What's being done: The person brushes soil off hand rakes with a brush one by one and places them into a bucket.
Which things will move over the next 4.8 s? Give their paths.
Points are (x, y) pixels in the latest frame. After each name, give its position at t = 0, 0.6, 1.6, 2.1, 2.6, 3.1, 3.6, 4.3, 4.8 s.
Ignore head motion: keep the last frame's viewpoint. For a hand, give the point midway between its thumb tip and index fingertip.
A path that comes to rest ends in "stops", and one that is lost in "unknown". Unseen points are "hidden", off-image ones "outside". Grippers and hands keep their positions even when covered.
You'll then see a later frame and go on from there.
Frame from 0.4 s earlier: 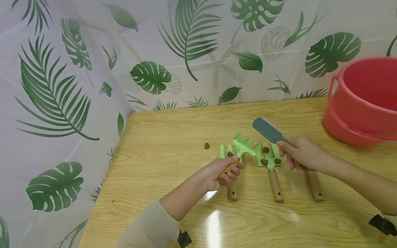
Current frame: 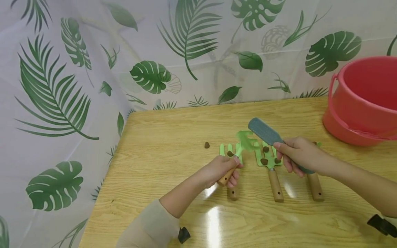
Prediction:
green hand rake with wooden handle: (236, 156) (232, 151) (233, 152) (234, 152) (234, 148) (233, 146) (233, 143) (230, 143) (235, 143)
gray-blue cleaning brush: (280, 145) (278, 148) (258, 161) (267, 152) (276, 143) (276, 142) (278, 143) (285, 136) (264, 146)
left hand: (243, 161) (235, 155) (234, 155) (234, 154) (234, 150) (234, 148) (235, 142) (231, 140) (235, 139)
right hand: (275, 150) (274, 154) (255, 165) (264, 154) (279, 141) (280, 140) (278, 139) (280, 134) (260, 149)

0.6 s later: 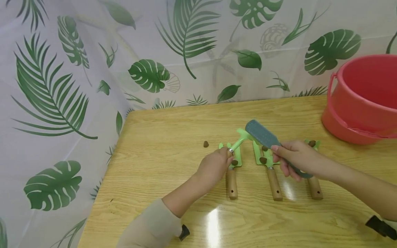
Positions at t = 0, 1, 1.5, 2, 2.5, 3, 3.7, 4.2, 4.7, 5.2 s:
green hand rake with wooden handle: (231, 150) (232, 151) (233, 151) (232, 147) (231, 145) (232, 142) (229, 142) (234, 142) stops
gray-blue cleaning brush: (277, 147) (257, 160) (266, 151) (275, 142) (275, 141) (277, 142) (284, 135) (263, 145) (252, 154) (260, 151)
left hand: (234, 154) (233, 154) (233, 153) (233, 149) (233, 147) (233, 141) stops
right hand: (272, 153) (254, 164) (262, 153) (278, 140) (279, 139) (277, 138) (279, 133) (259, 148) (248, 157) (255, 154)

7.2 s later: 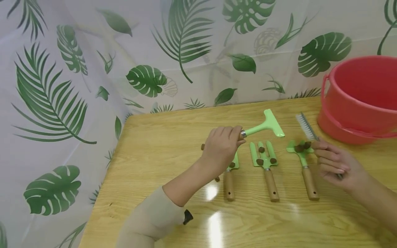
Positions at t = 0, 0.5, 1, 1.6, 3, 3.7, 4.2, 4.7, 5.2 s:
green hand rake with wooden handle: (244, 134) (273, 123) (302, 97) (332, 89) (359, 99) (373, 103) stops
gray-blue cleaning brush: (318, 142) (321, 164) (356, 173) (357, 180) (349, 176) (343, 173) (339, 167) (344, 166) (341, 166)
left hand: (245, 134) (271, 122) (296, 102) (319, 92) (348, 95) (330, 107) (292, 129) (274, 141) (251, 155)
right hand: (319, 140) (320, 163) (350, 170) (352, 177) (344, 175) (337, 172) (334, 166) stops

